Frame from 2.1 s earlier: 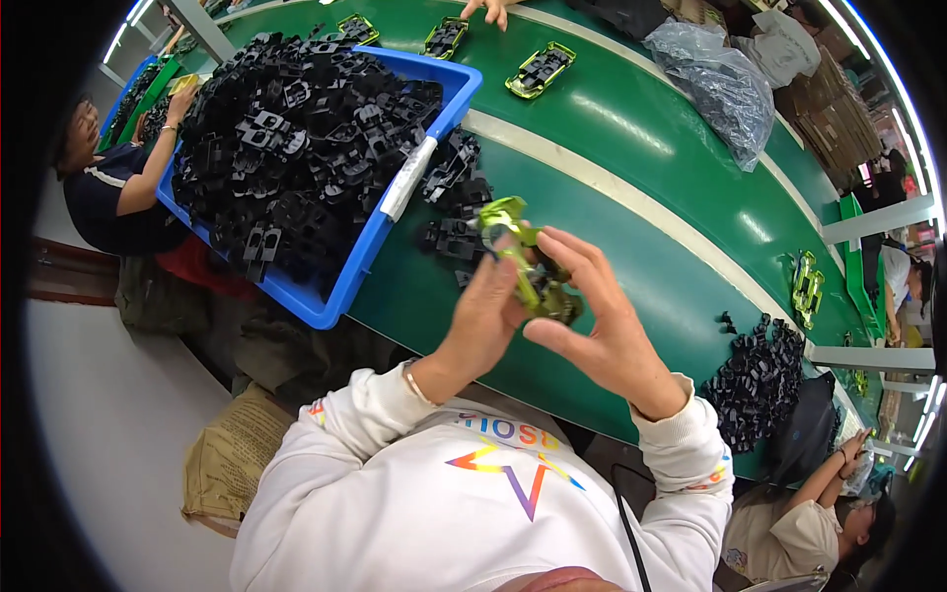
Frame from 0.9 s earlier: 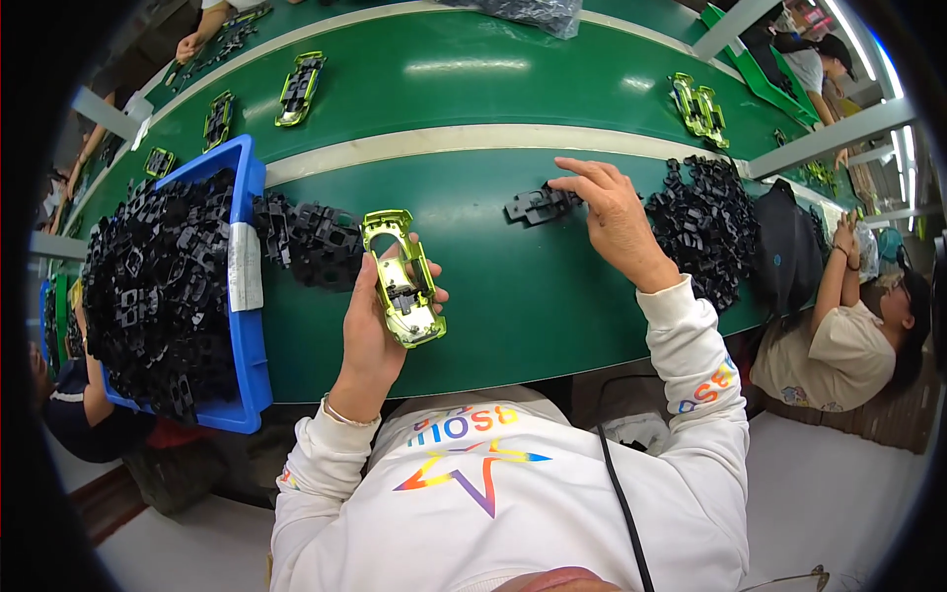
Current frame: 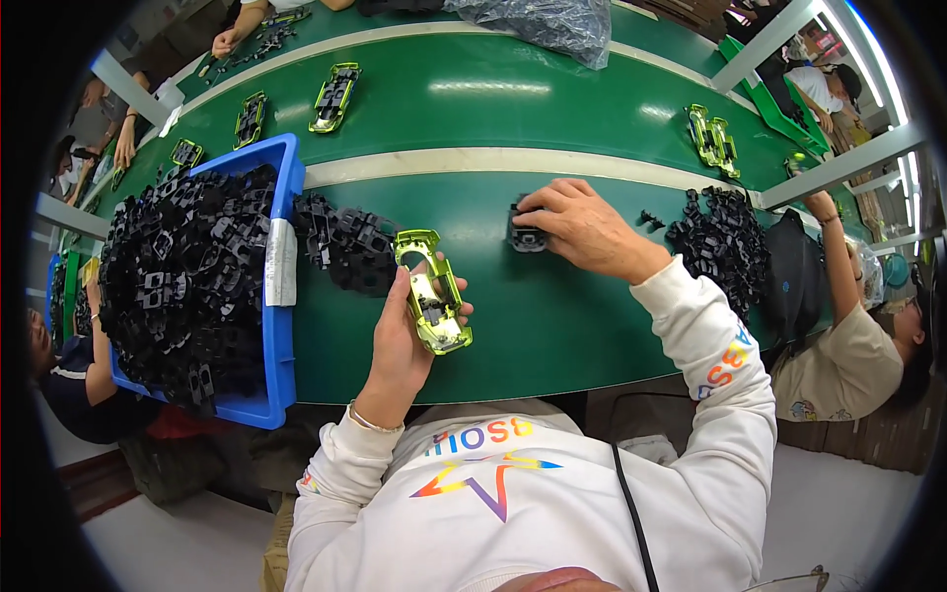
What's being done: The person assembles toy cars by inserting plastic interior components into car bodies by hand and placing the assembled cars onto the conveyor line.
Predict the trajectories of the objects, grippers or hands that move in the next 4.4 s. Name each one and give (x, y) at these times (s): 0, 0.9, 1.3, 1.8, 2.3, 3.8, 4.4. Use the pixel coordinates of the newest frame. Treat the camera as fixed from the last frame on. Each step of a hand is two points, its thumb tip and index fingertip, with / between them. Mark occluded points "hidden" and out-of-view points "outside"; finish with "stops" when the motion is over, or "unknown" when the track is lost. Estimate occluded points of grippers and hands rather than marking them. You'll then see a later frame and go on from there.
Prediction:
lime green toy car body: (432, 292) (437, 278) (431, 267) (426, 267) (423, 270) (485, 302) (487, 282)
black plastic car interior tray: (530, 225) (514, 265) (438, 269) (427, 265) (424, 267) (483, 290) (490, 274)
left hand: (397, 270)/(442, 258) (384, 257)/(436, 232) (380, 260)/(421, 225) (373, 265)/(417, 227) (373, 268)/(419, 228) (487, 309)/(495, 267) (490, 285)/(500, 265)
right hand: (549, 236)/(519, 215) (520, 291)/(523, 246) (452, 301)/(454, 255) (439, 299)/(445, 252) (436, 304)/(437, 257) (483, 252)/(478, 229) (530, 243)/(528, 216)

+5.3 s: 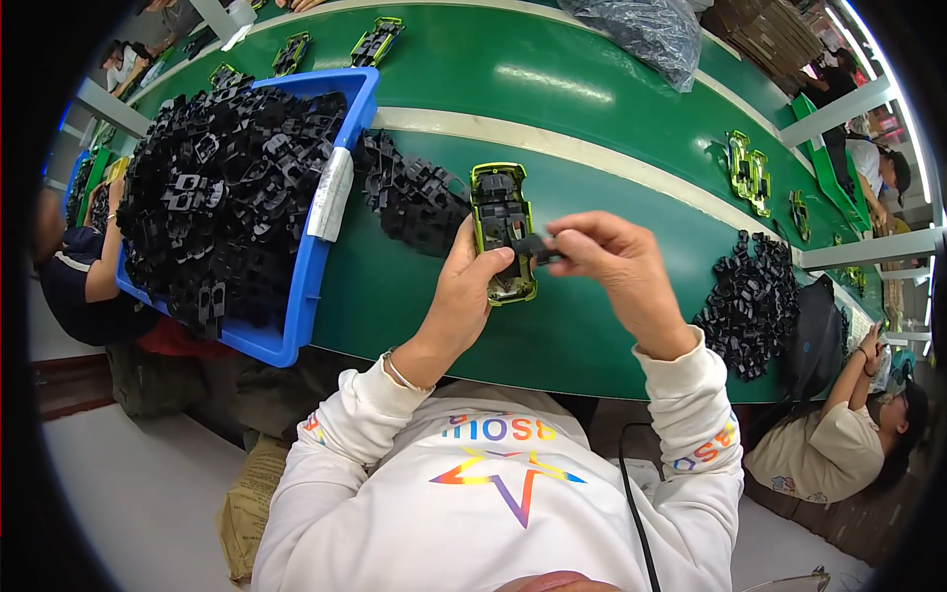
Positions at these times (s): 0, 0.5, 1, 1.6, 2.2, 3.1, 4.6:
lime green toy car body: (503, 234) (505, 237) (500, 237) (505, 252) (521, 235) (480, 62) (440, 47)
lime green toy car body: (738, 164) (738, 164) (738, 164) (738, 164) (738, 164) (738, 164) (468, 287)
black plastic car interior tray: (502, 222) (505, 223) (500, 223) (505, 240) (521, 223) (481, 60) (440, 44)
small black plastic seat piece: (536, 249) (514, 249) (502, 230) (504, 243) (520, 226) (484, 59) hidden
left hand: (507, 250)/(510, 211) (512, 269)/(504, 212) (490, 245)/(497, 210) (501, 259)/(507, 229) (520, 239)/(524, 210) (495, 283)/(499, 244) (416, 262)/(459, 232)
right hand: (566, 239)/(553, 227) (530, 236)/(530, 236) (526, 247)/(533, 212) (522, 244)/(518, 218) (537, 229)/(529, 209) (509, 55)/(528, 54) (500, 264)/(496, 212)

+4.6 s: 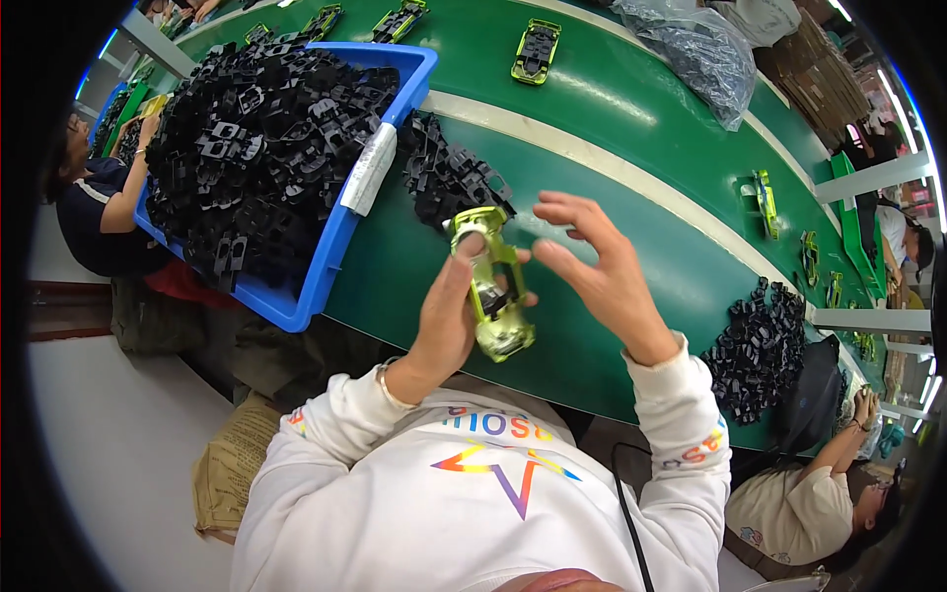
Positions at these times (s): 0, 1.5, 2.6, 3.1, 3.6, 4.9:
lime green toy car body: (493, 284) (494, 247) (478, 257) (481, 249) (492, 250) (497, 258)
black plastic car interior tray: hidden (505, 237) (491, 238) (486, 233) (497, 232) (511, 240)
left hand: (448, 251)/(494, 228) (443, 215)/(516, 208) (426, 221)/(509, 214) (425, 222)/(511, 215) (439, 206)/(522, 213) (469, 207)/(526, 232)
right hand: (531, 268)/(535, 216) (513, 290)/(539, 213) (498, 296)/(504, 250) (490, 295)/(497, 252) (502, 310)/(502, 243) (512, 311)/(511, 251)

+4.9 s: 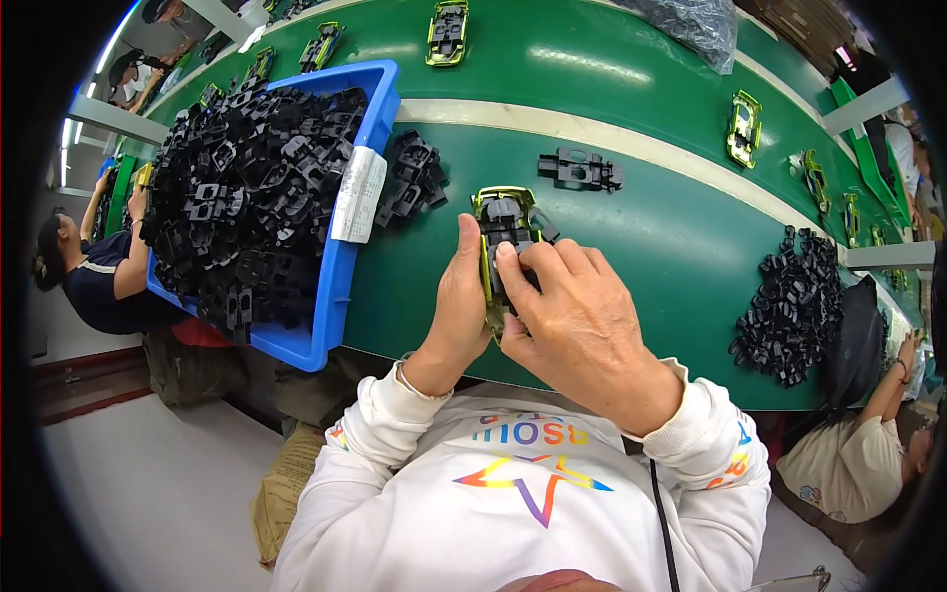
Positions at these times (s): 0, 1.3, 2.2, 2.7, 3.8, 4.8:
lime green toy car body: (506, 255) (563, 263) (558, 288) (546, 272) (502, 239) (518, 261)
black plastic car interior tray: (507, 240) (565, 251) (561, 277) (550, 261) (503, 230) (516, 250)
bunch of small black seat pieces: hidden (731, 264) (694, 263) (684, 250) stops
small black plastic seat piece: hidden hidden hidden (740, 338) (545, 249) (528, 264)
left hand: (456, 214)/(525, 226) (574, 246)/(576, 210) (567, 273)/(573, 234) (555, 254)/(559, 218) (516, 282)/(491, 188) (515, 277)/(507, 196)
right hand: (523, 314)/(508, 253) (713, 275)/(727, 246) (687, 312)/(704, 285) (728, 364)/(739, 346) (567, 252)/(561, 233) (548, 277)/(560, 255)

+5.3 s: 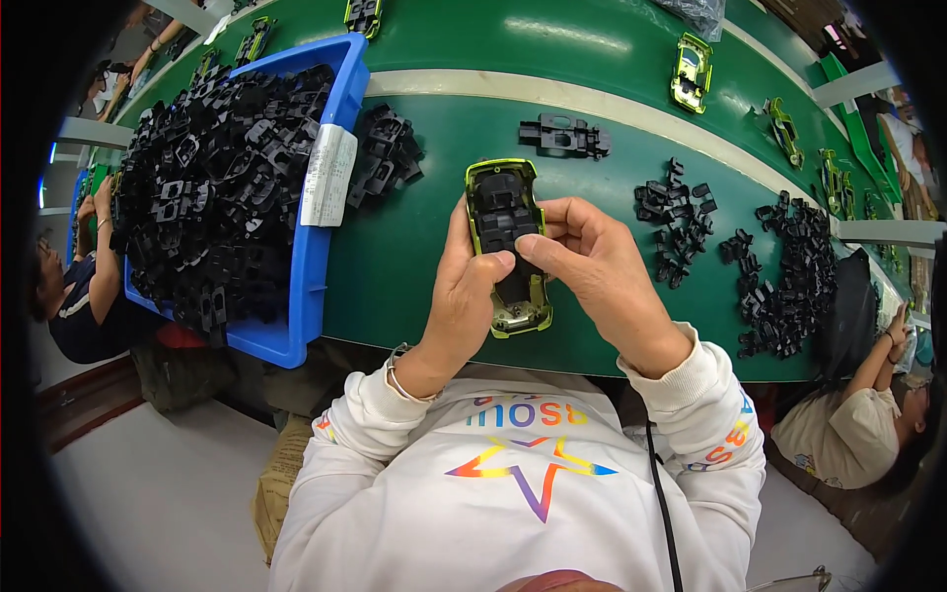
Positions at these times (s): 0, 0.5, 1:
lime green toy car body: (507, 247) (527, 194) (443, 15)
lime green toy car body: (691, 73) (691, 73) (653, 54)
black plastic car interior tray: (506, 232) (529, 180) (443, 11)
small black plastic seat piece: (506, 237) (529, 183) (443, 14)
left hand: (505, 258)/(502, 186) (520, 197)/(508, 133) (437, 7)/outside
right hand: (521, 241)/(521, 221) (562, 194)/(561, 172) (640, 80)/(681, 48)

